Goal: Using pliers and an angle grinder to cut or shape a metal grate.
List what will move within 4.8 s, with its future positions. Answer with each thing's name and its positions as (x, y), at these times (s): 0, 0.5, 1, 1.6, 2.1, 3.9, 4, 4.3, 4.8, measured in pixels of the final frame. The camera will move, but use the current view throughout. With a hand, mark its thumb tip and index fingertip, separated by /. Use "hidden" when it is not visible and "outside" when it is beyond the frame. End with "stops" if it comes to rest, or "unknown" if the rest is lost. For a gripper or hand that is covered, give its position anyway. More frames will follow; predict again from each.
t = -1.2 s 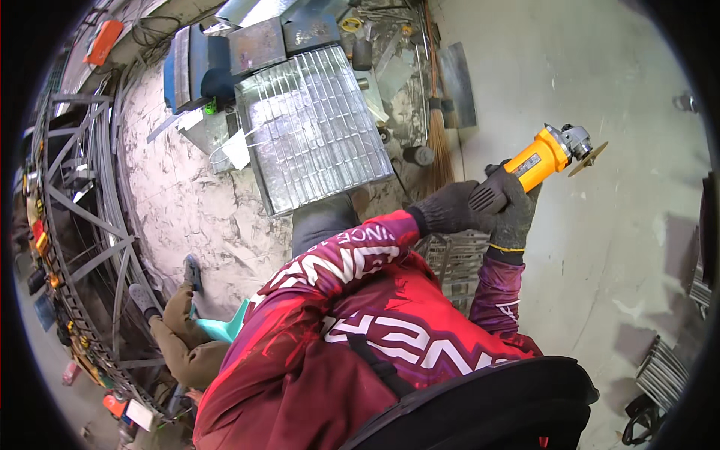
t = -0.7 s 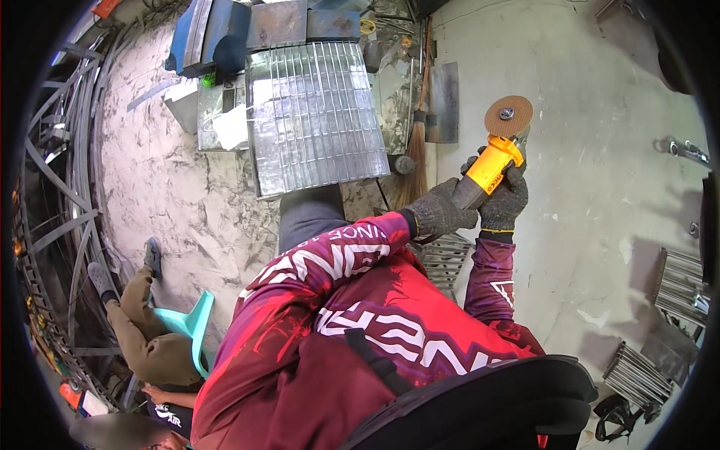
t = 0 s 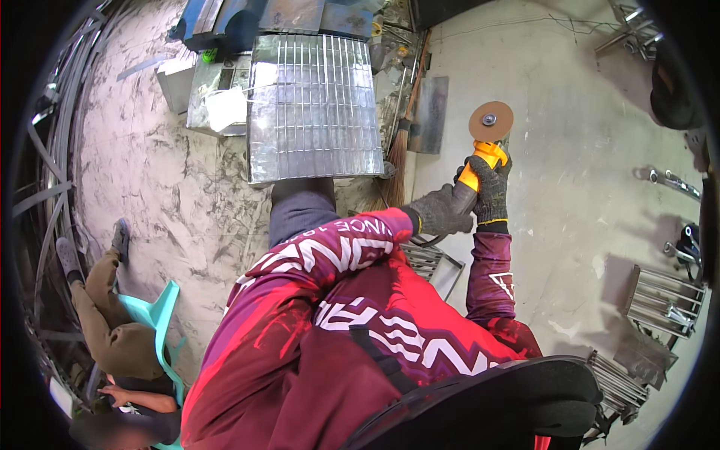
yellow angle grinder: (477, 171) (444, 177) (440, 181) (436, 182) stops
left hand: (472, 225)/(452, 204) (269, 124)/(267, 126) (282, 132)/(273, 137) (283, 129)/(274, 138) (282, 128)/(274, 138) stops
right hand: (473, 158)/(496, 146) (431, 170)/(447, 138) (427, 178)/(441, 145) (423, 181)/(437, 148) (422, 181)/(437, 149) (420, 183)/(435, 151) stops

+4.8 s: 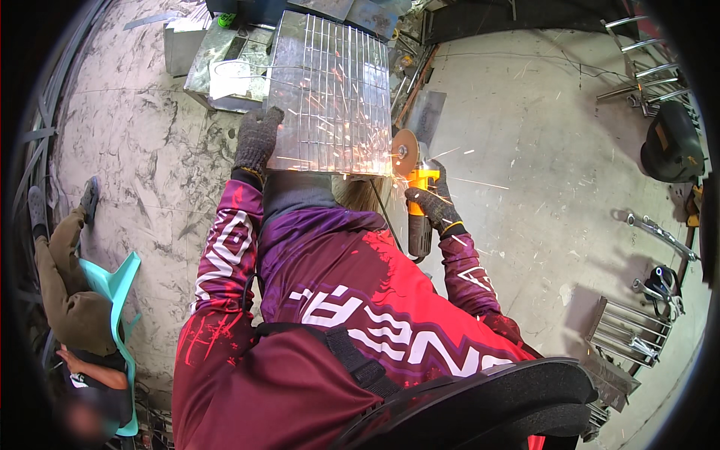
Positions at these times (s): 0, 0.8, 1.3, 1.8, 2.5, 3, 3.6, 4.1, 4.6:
yellow angle grinder: (420, 195) (419, 192) (417, 192) (442, 198) (420, 219) (388, 247) (343, 274) (337, 276) (337, 269)
left hand: (279, 112)/(273, 121) (279, 110)/(271, 118) (279, 111)/(272, 120) (268, 108)/(244, 95) (397, 244)/(391, 234) (379, 258)/(390, 241) (293, 162)/(306, 140) (259, 108)/(266, 84) (262, 105)/(268, 83)
right hand: (406, 191)/(425, 165) (408, 189)/(426, 162) (405, 189)/(423, 164) (443, 192)/(443, 178) (432, 230)/(430, 216) (399, 248)/(391, 241) (355, 270)/(351, 269) (344, 259)/(341, 257) (331, 244)/(333, 242)

